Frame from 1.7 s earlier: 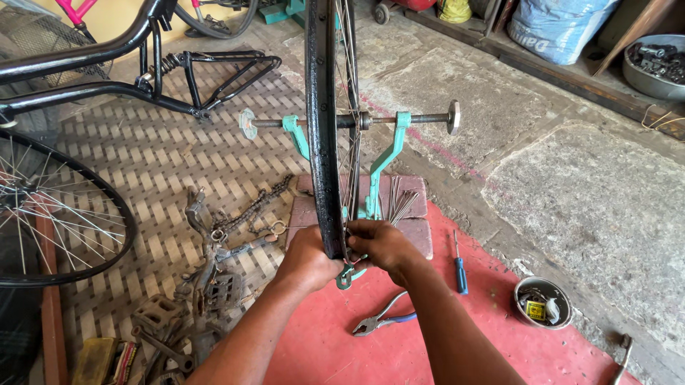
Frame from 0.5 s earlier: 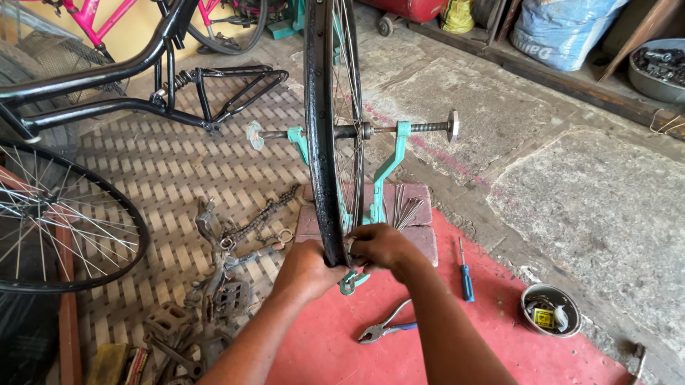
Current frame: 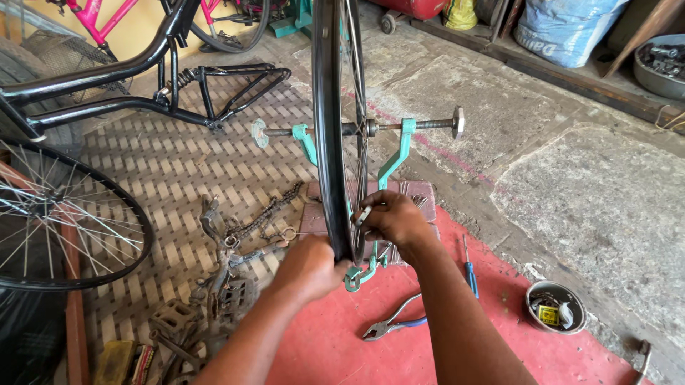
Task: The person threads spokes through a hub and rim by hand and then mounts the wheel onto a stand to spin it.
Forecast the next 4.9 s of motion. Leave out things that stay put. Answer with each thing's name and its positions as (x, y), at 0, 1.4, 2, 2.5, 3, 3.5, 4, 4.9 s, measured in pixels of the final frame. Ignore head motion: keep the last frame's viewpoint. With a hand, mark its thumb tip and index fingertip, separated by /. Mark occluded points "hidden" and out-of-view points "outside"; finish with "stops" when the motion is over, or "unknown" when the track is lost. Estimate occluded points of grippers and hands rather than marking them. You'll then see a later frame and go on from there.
round metal spoke wrench: (363, 216) hidden hidden (354, 231) hidden hidden hidden (362, 235)
left hand: (350, 267)/(347, 260) (357, 269)/(350, 256) (352, 265)/(345, 250) (350, 268)/(340, 257) (339, 274)/(336, 262) (350, 273)/(348, 255) (359, 262)/(351, 246) (346, 272)/(344, 269)
right hand: (364, 219)/(364, 207) (356, 237)/(355, 233) (356, 235)/(349, 234) (359, 227)/(354, 227) (353, 235)/(367, 239) (356, 240)/(359, 237) (353, 247)/(346, 242) (373, 236)/(365, 227)

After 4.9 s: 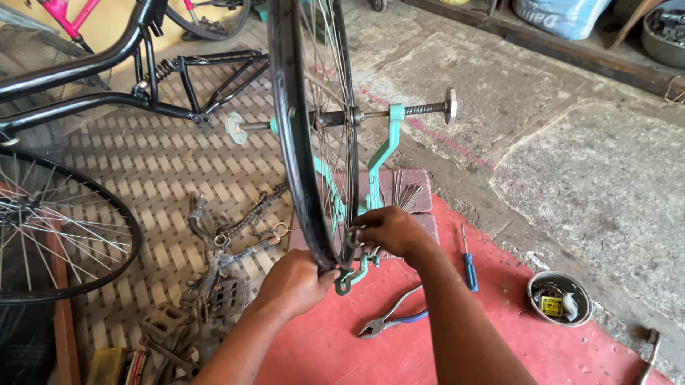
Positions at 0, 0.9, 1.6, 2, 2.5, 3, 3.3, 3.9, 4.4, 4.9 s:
round metal spoke wrench: (352, 235) (345, 243) (347, 241) (346, 240) (349, 244) (336, 241) (329, 239) (311, 234) (309, 243) (304, 237)
left hand: (335, 277)/(332, 273) (340, 272)/(337, 267) (340, 276)/(337, 274) (339, 270)/(334, 269) (344, 273)/(337, 271) (347, 272)/(336, 274) (326, 265)/(319, 267) (295, 257)/(290, 253) stops
right hand: (364, 236)/(355, 226) (346, 245)/(353, 237) (354, 245)/(350, 233) (351, 241)/(344, 227) (352, 239)/(347, 231) (355, 236)/(359, 231) (363, 224)/(361, 222) (319, 226)/(313, 223) (307, 230)/(313, 231) (310, 238)/(307, 229)

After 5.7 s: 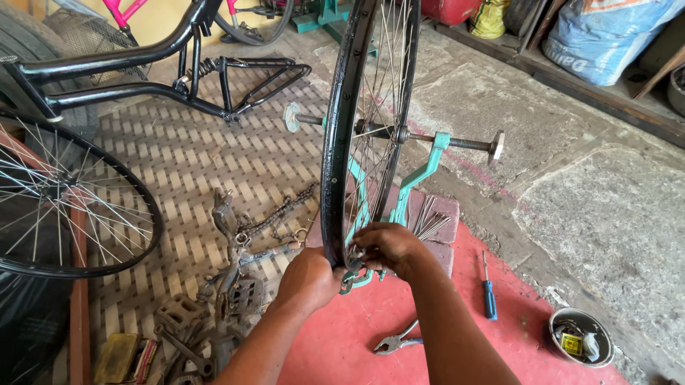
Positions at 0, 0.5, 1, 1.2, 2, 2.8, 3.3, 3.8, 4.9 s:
left hand: (346, 271)/(342, 265) (344, 278)/(344, 266) (345, 280)/(339, 269) (342, 275)/(337, 270) (343, 275)/(342, 271) (357, 273)/(355, 270) (341, 275)/(345, 257) (350, 272)/(346, 266) (345, 270)/(338, 265)
right hand: (359, 239)/(355, 239) (374, 241)/(371, 233) (368, 245)/(363, 235) (366, 248)/(363, 238) (363, 256)/(360, 242) (360, 264)/(353, 246) (356, 260)/(351, 251) (352, 247)/(362, 252) (364, 257)/(370, 255)

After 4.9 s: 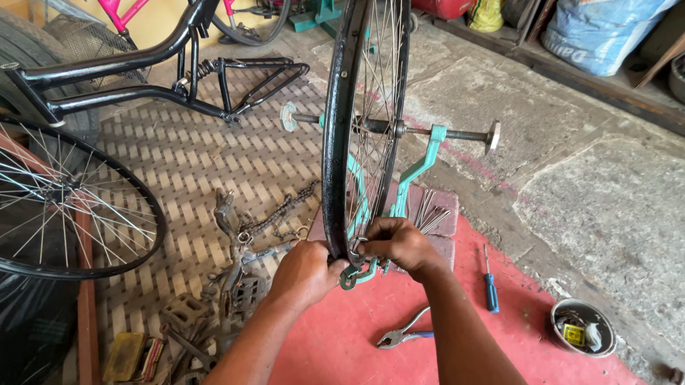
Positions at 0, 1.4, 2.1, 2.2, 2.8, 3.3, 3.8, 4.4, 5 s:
black-rimmed spoked bicycle wheel: (367, 125) (372, 127) (370, 135) (371, 136) (377, 125) (390, 129) (388, 138) (380, 135) (372, 142)
round metal spoke wrench: (360, 246) (363, 252) (364, 256) (365, 256) (420, 171) (502, 150) (495, 185) (508, 197) (502, 200)
left hand: (344, 265)/(337, 260) (345, 272)/(343, 271) (349, 277)/(341, 274) (348, 276)/(341, 270) (351, 252)/(340, 255) (414, 263)/(389, 251) (419, 226)/(401, 215) (384, 228)/(369, 216) (392, 226)/(369, 222)
right hand: (363, 251)/(369, 249) (362, 241)/(359, 241) (360, 248)/(366, 252) (372, 244)/(372, 242) (419, 167)/(417, 161) (503, 147)/(499, 138) (500, 179)/(495, 165) (512, 193)/(515, 177) (509, 196)/(509, 180)

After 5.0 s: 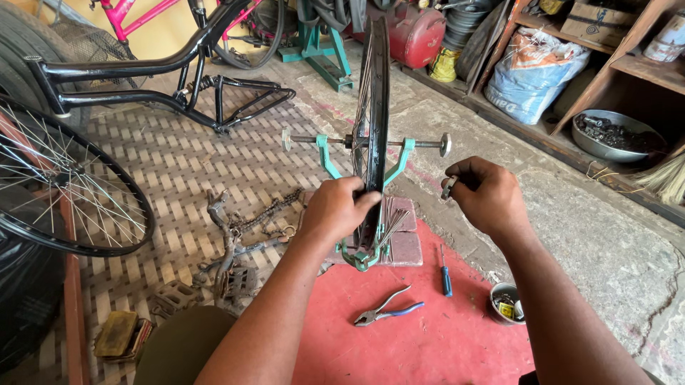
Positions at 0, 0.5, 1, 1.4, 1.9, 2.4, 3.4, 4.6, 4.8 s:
black-rimmed spoked bicycle wheel: (368, 142) (367, 142) (371, 142) (370, 141) (370, 142) (370, 142) (362, 143) (345, 136) (352, 136)
round metal spoke wrench: (448, 187) (442, 192) (441, 191) (442, 191) (441, 191) (441, 192) (388, 220) (337, 226) (328, 228)
left hand: (378, 200)/(360, 200) (362, 248)/(349, 237) (369, 236)/(356, 230) (368, 235)/(355, 228) (369, 236)/(355, 229) (369, 236)/(354, 228) (349, 274)/(347, 258) (310, 243)/(318, 228) (311, 243)/(315, 226)
right hand: (453, 184)/(453, 175) (446, 188)/(446, 179) (446, 187)/(447, 179) (445, 188)/(447, 179) (445, 188)/(446, 179) (445, 189)/(446, 179) (389, 220)/(385, 211) (341, 225)/(337, 219) (332, 226)/(328, 222)

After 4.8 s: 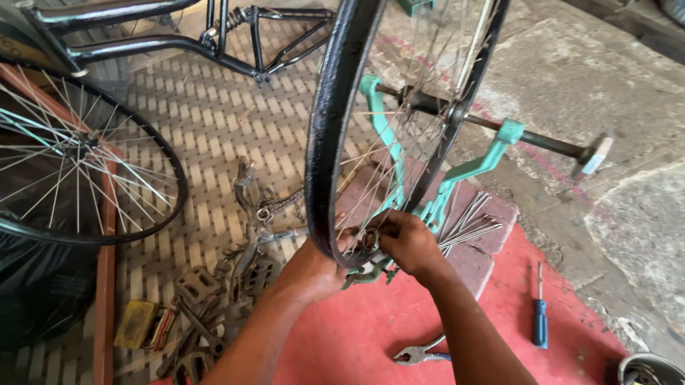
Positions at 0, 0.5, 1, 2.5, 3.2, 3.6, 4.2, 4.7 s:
black-rimmed spoked bicycle wheel: (412, 103) (407, 103) (408, 101) (409, 105) (410, 105) (414, 105) (402, 92) (419, 99)
round metal spoke wrench: (369, 240) (372, 238) (369, 239) (365, 240) (361, 248) (370, 235) (367, 228) (357, 232)
left hand: (345, 260)/(351, 235) (341, 260)/(343, 244) (343, 263)/(348, 247) (349, 257)/(353, 230) (349, 258)/(354, 236) (351, 256)/(359, 231) (357, 248)/(363, 231) (338, 247)/(344, 234)
right hand: (375, 237)/(370, 230) (375, 249)/(365, 232) (373, 252)/(366, 238) (379, 239)/(373, 228) (369, 243)/(376, 234) (380, 237)/(377, 220) (375, 240)/(373, 217) (364, 239)/(363, 221)

